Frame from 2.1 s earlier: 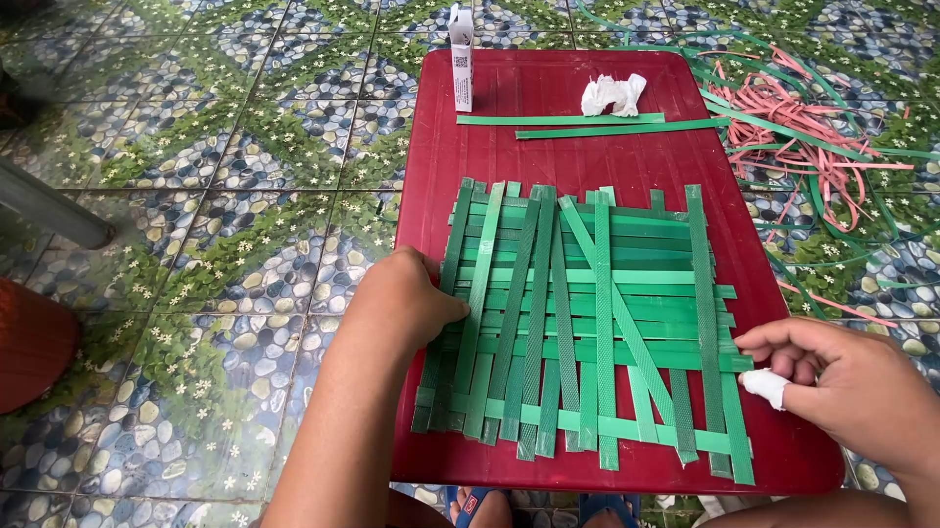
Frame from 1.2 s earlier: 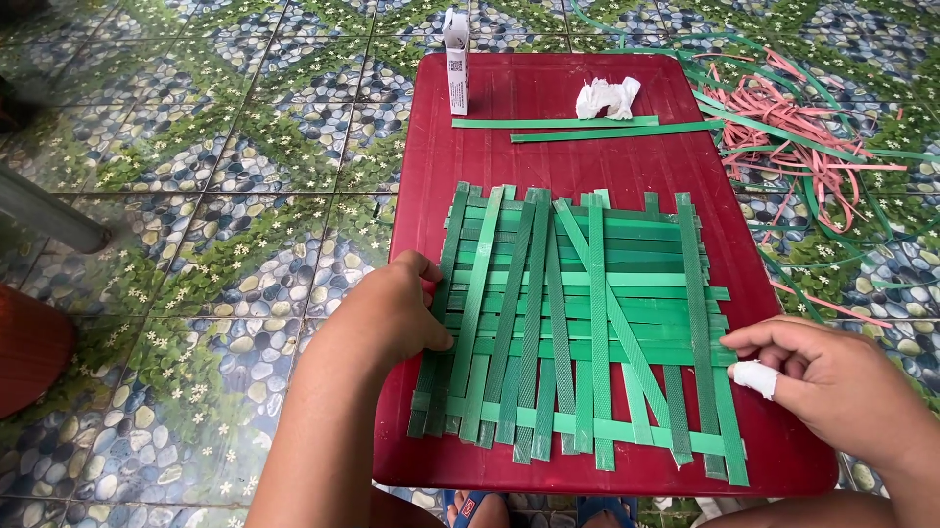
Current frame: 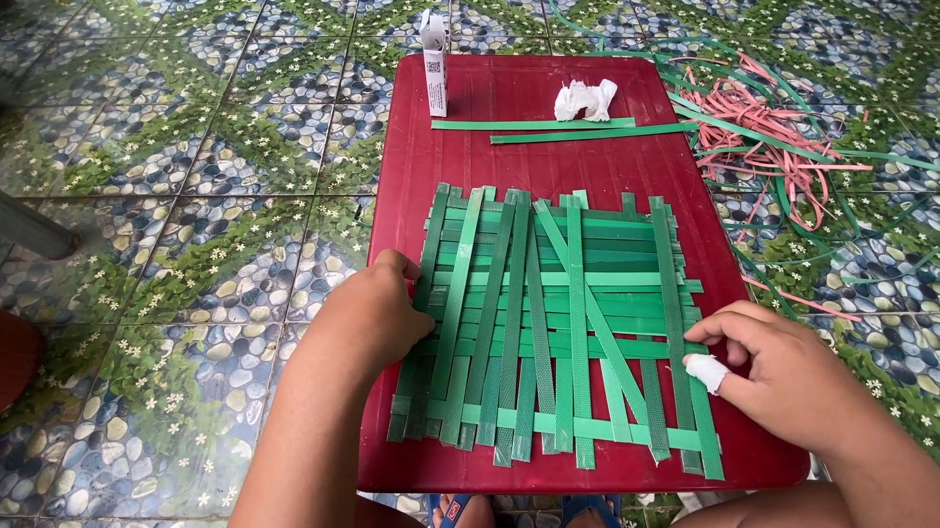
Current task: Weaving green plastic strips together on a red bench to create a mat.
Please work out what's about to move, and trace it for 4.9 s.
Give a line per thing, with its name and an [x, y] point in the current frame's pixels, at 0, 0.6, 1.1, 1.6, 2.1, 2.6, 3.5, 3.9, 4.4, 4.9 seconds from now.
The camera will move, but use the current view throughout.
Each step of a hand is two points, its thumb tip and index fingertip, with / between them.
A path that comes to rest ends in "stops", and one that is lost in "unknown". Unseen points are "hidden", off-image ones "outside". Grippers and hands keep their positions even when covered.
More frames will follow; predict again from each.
left hand: [408, 326]/[408, 281] [411, 321]/[407, 279] [411, 320]/[408, 281] [429, 328]/[412, 291] [437, 325]/[423, 295] [433, 336]/[417, 298] [420, 350]/[419, 315] [421, 351]/[431, 321] stops
right hand: [703, 366]/[692, 347] [714, 366]/[695, 345] [718, 364]/[690, 333] [715, 340]/[693, 319] [718, 346]/[695, 319] [732, 341]/[698, 321] [719, 339]/[695, 325] [727, 341]/[698, 326] [718, 348]/[693, 322] [740, 345]/[697, 339]

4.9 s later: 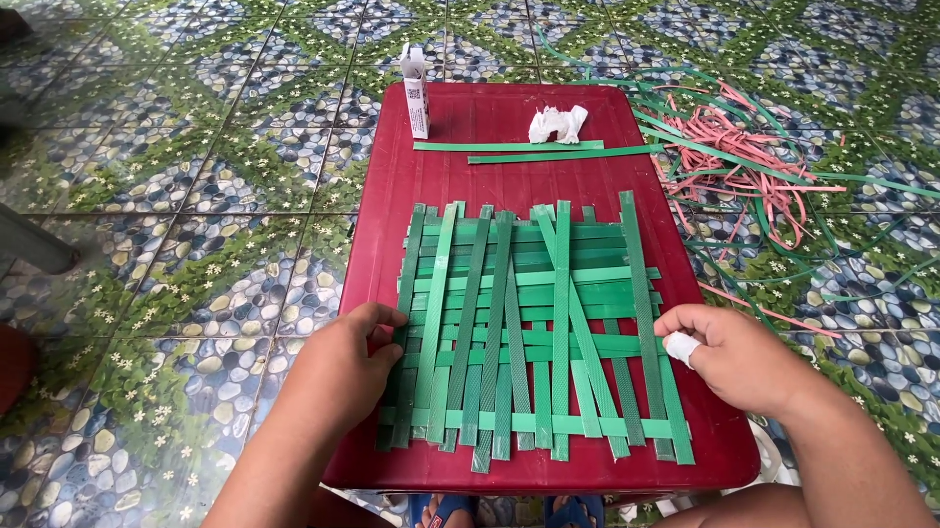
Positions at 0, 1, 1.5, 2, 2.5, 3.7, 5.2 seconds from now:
left hand: [391, 353]/[402, 326] [394, 366]/[404, 339] [441, 457]/[422, 343] [440, 459]/[413, 355] [432, 458]/[407, 375] [413, 458]/[409, 367] [573, 463]/[561, 368]
right hand: [693, 349]/[655, 345] [697, 380]/[672, 352] [613, 448]/[614, 352] [642, 453]/[613, 357] [625, 444]/[615, 386] [620, 433]/[615, 392] [628, 443]/[587, 413]

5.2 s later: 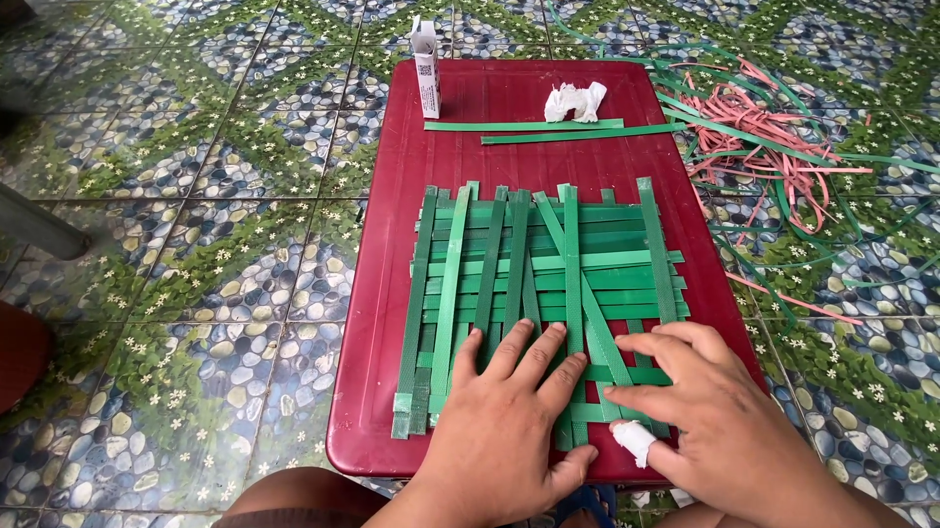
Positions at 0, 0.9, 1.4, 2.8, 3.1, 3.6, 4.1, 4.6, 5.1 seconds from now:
left hand: [596, 453]/[582, 355] [428, 415]/[428, 328] [388, 409]/[398, 343] [389, 414]/[402, 346] [390, 414]/[401, 348] [389, 412]/[399, 358] [398, 411]/[399, 321] [416, 417]/[400, 311] [411, 418]/[402, 328]
right hand: [650, 432]/[607, 401] [674, 425]/[652, 360] [727, 428]/[715, 357] [711, 446]/[699, 365] [712, 431]/[697, 370] [712, 424]/[699, 376] [707, 387]/[699, 336] [689, 385]/[682, 314] [705, 393]/[693, 340]

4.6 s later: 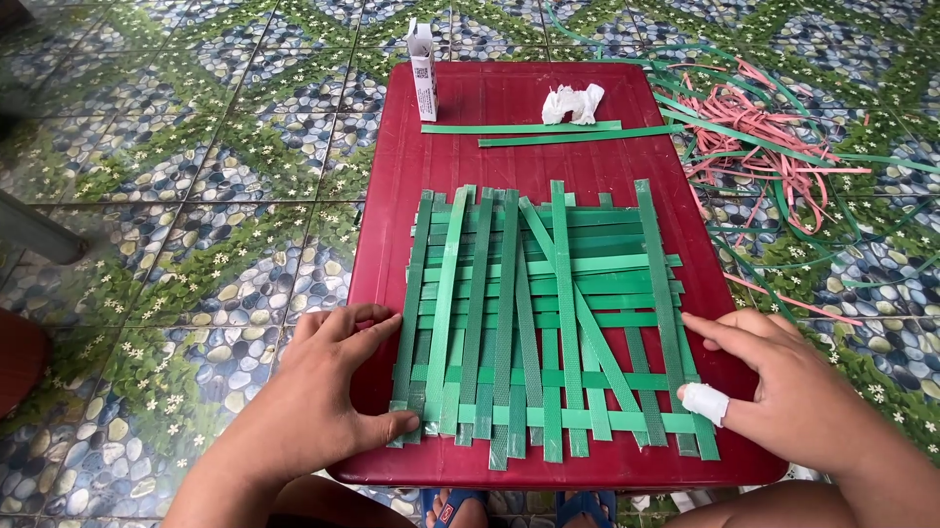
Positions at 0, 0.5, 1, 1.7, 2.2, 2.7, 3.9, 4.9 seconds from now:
left hand: [415, 423]/[398, 315] [410, 424]/[400, 333] [401, 420]/[398, 339] [402, 422]/[399, 335] [401, 420]/[397, 333] [402, 418]/[398, 334] [406, 365]/[399, 303] [405, 367]/[405, 314]
right hand: [690, 389]/[683, 317] [706, 396]/[694, 343] [704, 403]/[691, 354] [709, 399]/[696, 355] [709, 393]/[693, 348] [709, 391]/[694, 346] [693, 359]/[688, 301] [705, 368]/[688, 317]

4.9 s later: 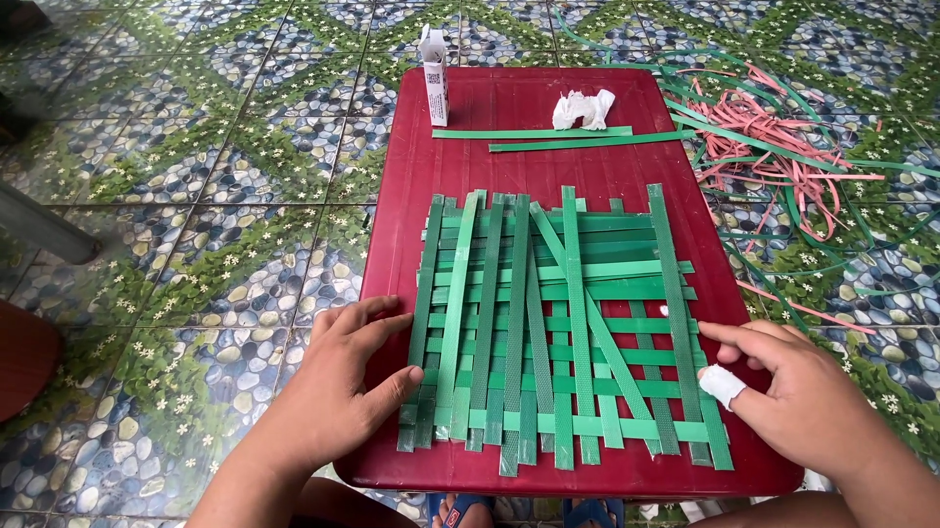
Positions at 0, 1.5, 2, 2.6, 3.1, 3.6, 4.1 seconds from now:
left hand: [416, 372]/[415, 318] [408, 355]/[411, 320] [402, 328]/[413, 299] [403, 323]/[409, 310] [402, 329]/[411, 314] [405, 319]/[406, 318] [408, 308]/[400, 312]
right hand: [717, 377]/[700, 325] [717, 346]/[696, 323] [723, 344]/[700, 326] [731, 349]/[697, 327] [716, 345]/[697, 327] stops

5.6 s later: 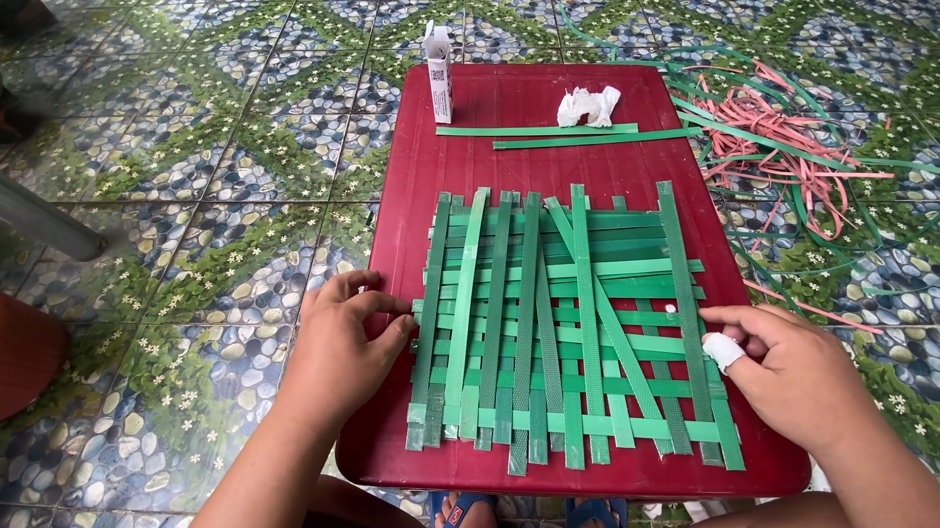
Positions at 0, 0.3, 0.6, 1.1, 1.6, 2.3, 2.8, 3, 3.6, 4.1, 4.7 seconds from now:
left hand: [407, 321]/[407, 312] [410, 326]/[414, 311] [413, 327]/[415, 311] [485, 346]/[481, 283] [605, 385]/[580, 302] [597, 381]/[587, 300] [586, 366]/[554, 287] [585, 362]/[549, 285] [586, 361]/[546, 284] [590, 346]/[548, 272] [568, 341]/[540, 271]
right hand: [720, 343]/[702, 317] [722, 345]/[702, 316] [724, 349]/[706, 323] [676, 358]/[656, 297] [646, 404]/[610, 325] [633, 404]/[607, 324] [647, 409]/[604, 321] [624, 395]/[593, 318] [604, 392]/[587, 323] [609, 396]/[585, 324] [631, 403]/[589, 321]

